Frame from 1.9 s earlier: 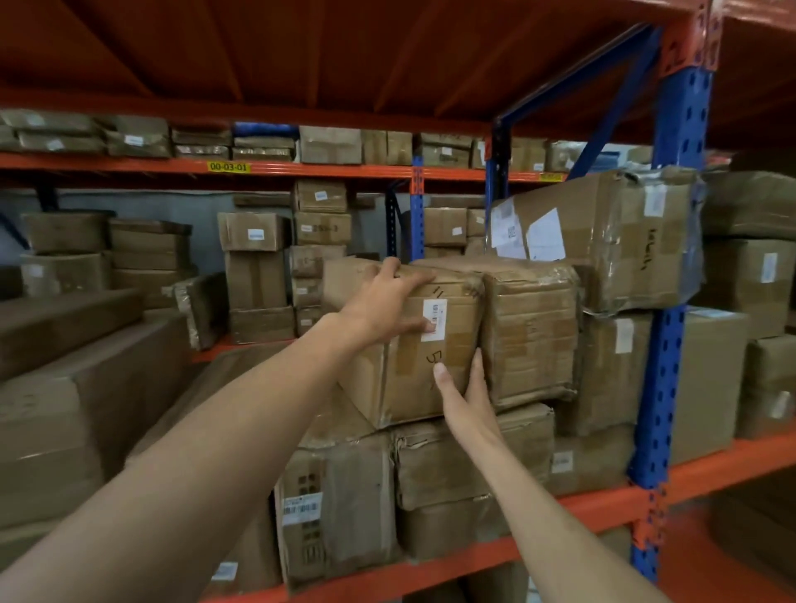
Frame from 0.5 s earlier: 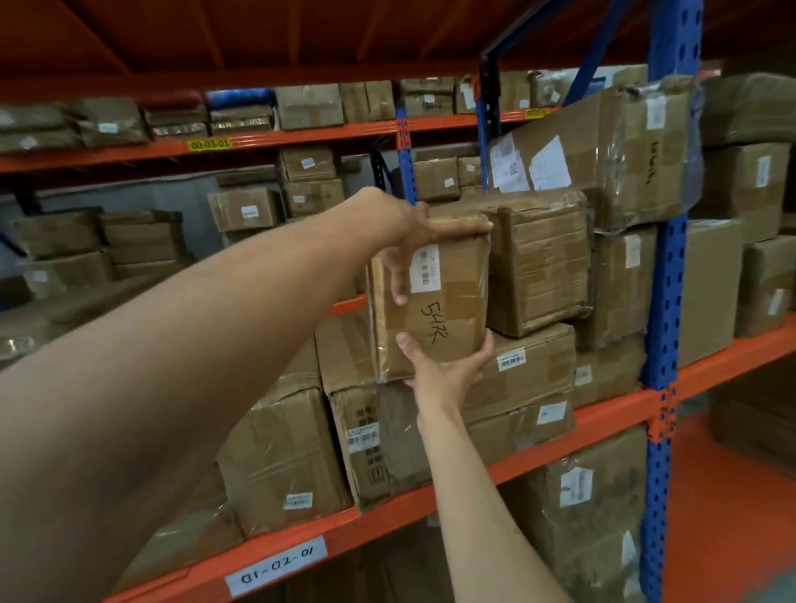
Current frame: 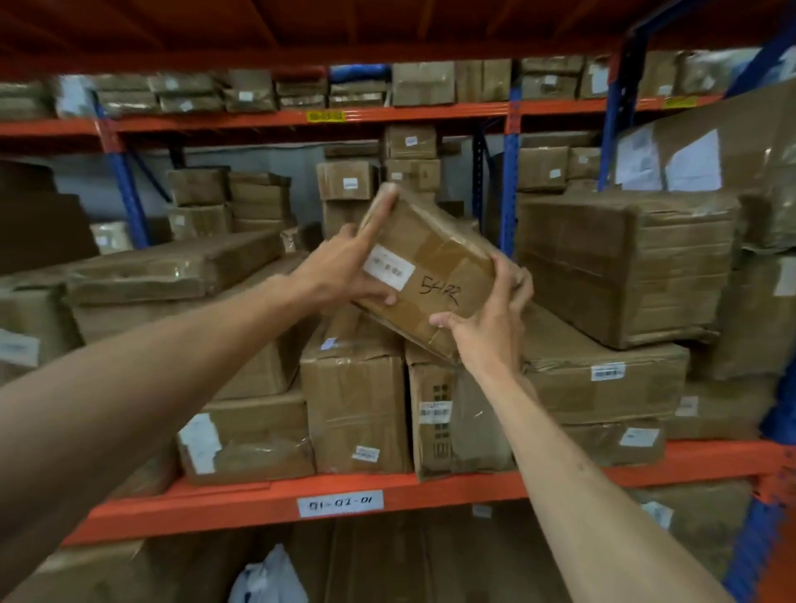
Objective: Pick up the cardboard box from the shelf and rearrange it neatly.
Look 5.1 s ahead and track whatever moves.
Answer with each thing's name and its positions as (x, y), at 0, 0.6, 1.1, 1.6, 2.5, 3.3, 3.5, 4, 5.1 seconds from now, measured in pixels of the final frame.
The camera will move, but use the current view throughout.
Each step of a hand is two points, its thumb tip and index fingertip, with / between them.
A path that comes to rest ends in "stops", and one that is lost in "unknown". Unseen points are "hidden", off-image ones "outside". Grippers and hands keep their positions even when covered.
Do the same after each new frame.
cardboard box marked 5472: (429, 274) (349, 297) (340, 294) (339, 292) (339, 291) (362, 279) stops
worn taped cardboard box: (634, 267) (634, 267) (634, 267) (634, 267) (634, 267) (634, 267) (612, 279) (572, 276) (599, 260)
left hand: (401, 297)/(390, 185) (335, 345)/(306, 250) (321, 340)/(303, 253) (326, 321)/(309, 256) (315, 313)/(303, 261) (648, 278)/(642, 197) (682, 257)/(672, 199) (627, 256)/(620, 200) (646, 231)/(619, 168)
right hand: (431, 316)/(487, 255) (370, 332)/(373, 256) (353, 331)/(357, 255) (351, 328)/(361, 257) (357, 324)/(364, 261) (687, 318)/(740, 277) (699, 310)/(743, 276) (630, 323)/(688, 281) (660, 316)/(715, 240)

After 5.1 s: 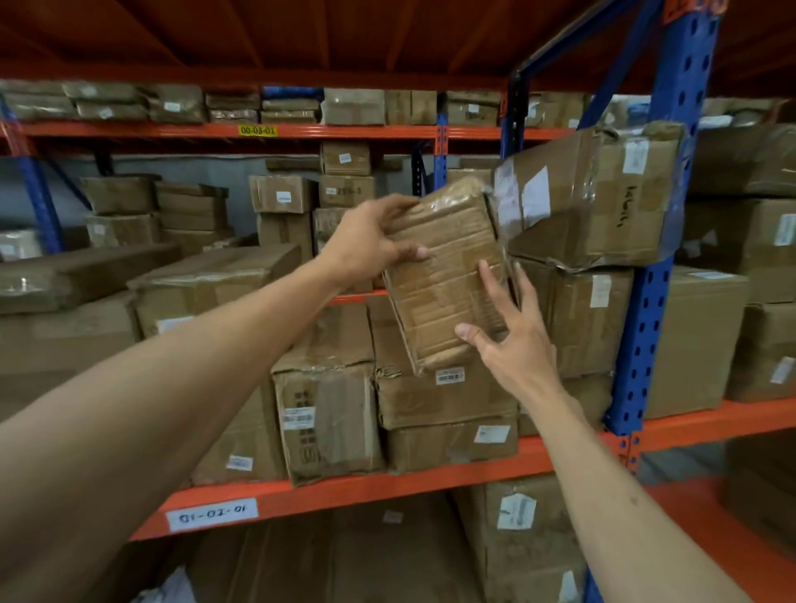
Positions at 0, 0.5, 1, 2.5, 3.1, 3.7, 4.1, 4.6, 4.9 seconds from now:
worn taped cardboard box: (448, 276) (444, 315) (446, 310) (346, 304) stops
left hand: (429, 254)/(417, 200) (413, 304)/(503, 220) (420, 319)/(477, 221) (316, 329)/(308, 265) (255, 308)/(252, 261) (210, 311)/(195, 267) (206, 317)/(188, 269) (298, 321)/(295, 244) (337, 318)/(335, 262)
right hand: (458, 325)/(487, 262) (431, 387)/(485, 327) (432, 371)/(488, 319) (382, 324)/(358, 265) (334, 293)/(354, 256) (236, 307)/(245, 259) (231, 300)/(242, 263) (327, 303)/(336, 253) (346, 307)/(358, 261)

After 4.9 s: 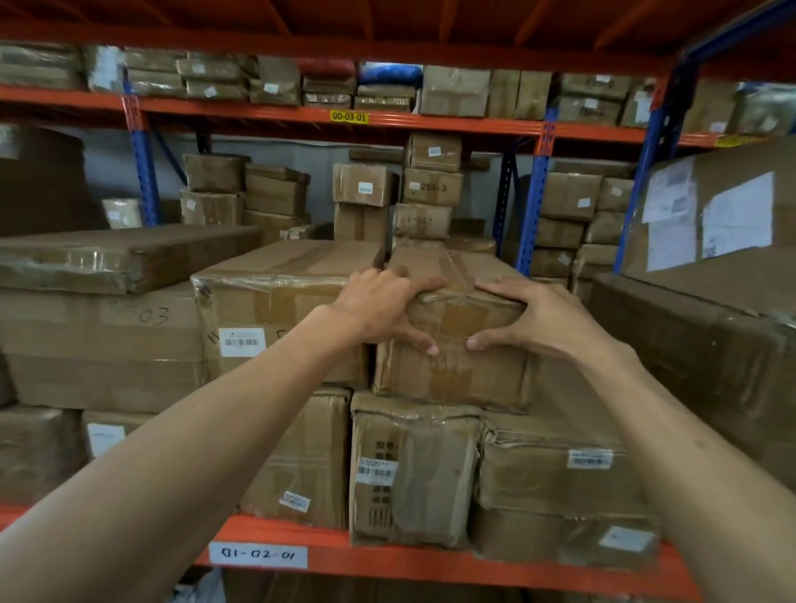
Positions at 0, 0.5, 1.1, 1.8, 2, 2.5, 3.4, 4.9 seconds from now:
cardboard box marked lebih: (715, 230) (715, 230) (715, 230) (715, 230) outside (795, 229) (714, 207) (613, 356)
left hand: (441, 351)/(443, 274) (440, 349)/(441, 278) (445, 346)/(429, 271) outside outside outside outside (646, 366)/(634, 289)
right hand: (462, 343)/(474, 277) (462, 346)/(476, 277) (514, 339)/(512, 286) outside outside outside outside (663, 383)/(673, 301)

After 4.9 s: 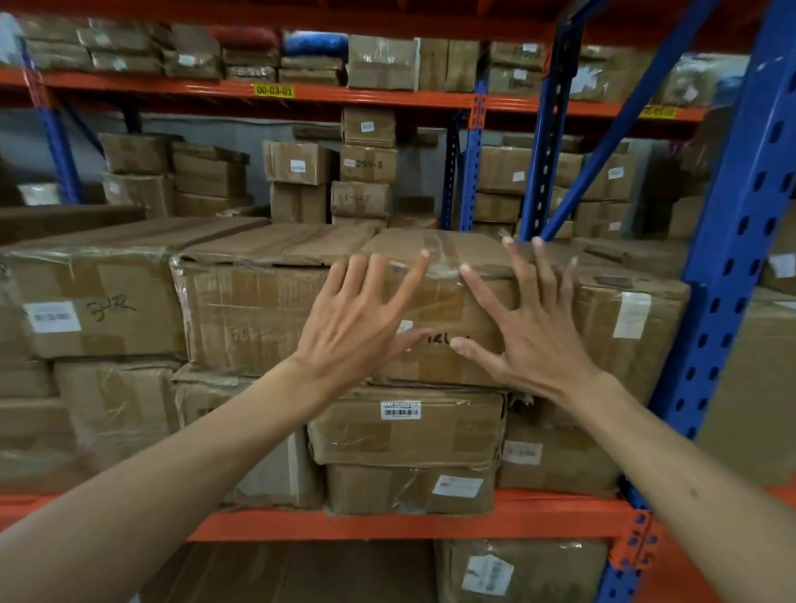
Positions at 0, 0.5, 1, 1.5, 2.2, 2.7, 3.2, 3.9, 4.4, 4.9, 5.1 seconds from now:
glossy taped cardboard box with white label: (616, 329) (616, 329) (616, 329) (616, 329) (606, 342) (657, 389) (766, 462) (734, 445) outside outside outside
left hand: (427, 322)/(410, 247) (429, 321)/(402, 266) (430, 315)/(409, 267) (628, 314)/(599, 247) (619, 369)/(610, 266) (673, 428)/(663, 302) (777, 508)/(794, 332) (792, 490)/(780, 318) outside unknown
right hand: (452, 337)/(466, 259) (453, 308)/(469, 262) (468, 316)/(473, 263) (659, 366)/(690, 341) (636, 331)/(676, 274) unknown

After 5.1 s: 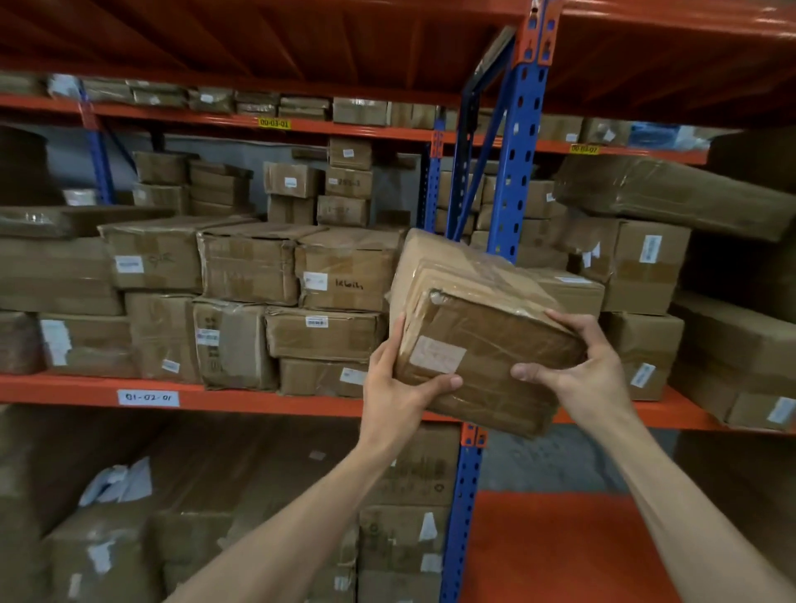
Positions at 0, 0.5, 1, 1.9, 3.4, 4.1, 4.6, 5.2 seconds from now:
glossy taped cardboard box with white label: (479, 338) (488, 339) (462, 342) (451, 204) (435, 204) (435, 242) (438, 257) (430, 303)
left hand: (464, 381)/(404, 311) (479, 376)/(419, 325) (436, 380)/(395, 337) (435, 224)/(406, 200) (415, 261)/(378, 224) (390, 270)/(378, 241) (418, 276)/(416, 211) (409, 330)/(403, 269)
right hand: (510, 374)/(540, 312) (513, 355)/(533, 302) (487, 362)/(513, 317) (467, 202)/(487, 167) (443, 247)/(424, 174) (445, 280)/(421, 238) (430, 272)/(438, 214) (428, 327)/(436, 269)

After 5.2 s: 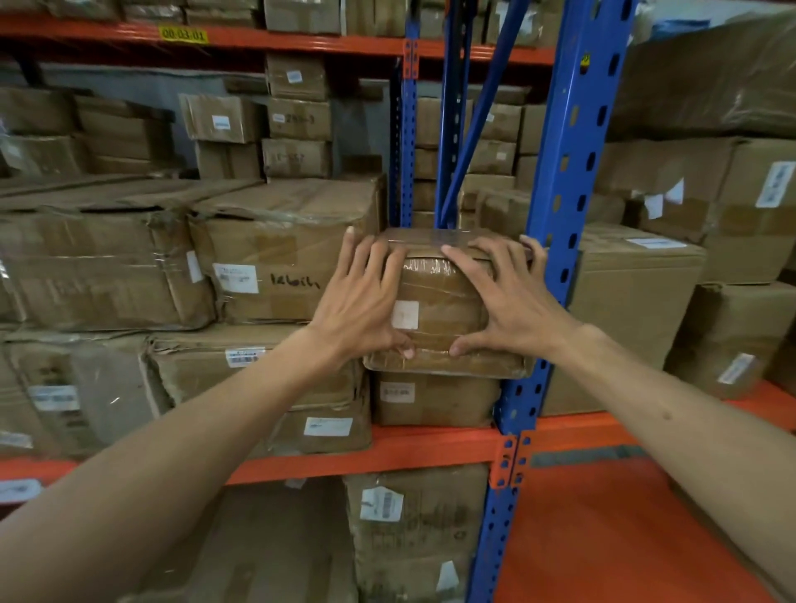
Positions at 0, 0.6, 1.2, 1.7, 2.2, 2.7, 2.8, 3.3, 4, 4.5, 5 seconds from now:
cardboard box marked lebih: (284, 259) (284, 259) (284, 259) (284, 259) (284, 259) (284, 259) (284, 259) (284, 259) (301, 252) (294, 257) (290, 255)
glossy taped cardboard box with white label: (445, 308) (445, 309) (438, 307) (437, 301) (438, 291) (434, 289) (433, 287) (440, 286) stops
left hand: (412, 359)/(392, 249) (410, 346)/(393, 264) (438, 238)/(429, 244) (427, 249)/(421, 263) (432, 235)/(425, 249) (431, 238)/(419, 254) (430, 237)/(419, 253) (433, 243)/(421, 253) (268, 267)/(264, 196) (268, 214)/(263, 225) (327, 245)/(315, 181)
right hand: (446, 354)/(451, 246) (445, 351)/(449, 255) (461, 258)/(464, 264) (457, 256)/(459, 267) (458, 242)/(458, 251) (464, 242)/(463, 253) (463, 240)/(461, 250) (454, 252)/(461, 256) (318, 255)/(329, 186) (347, 219)/(338, 209) (407, 256)/(406, 209)

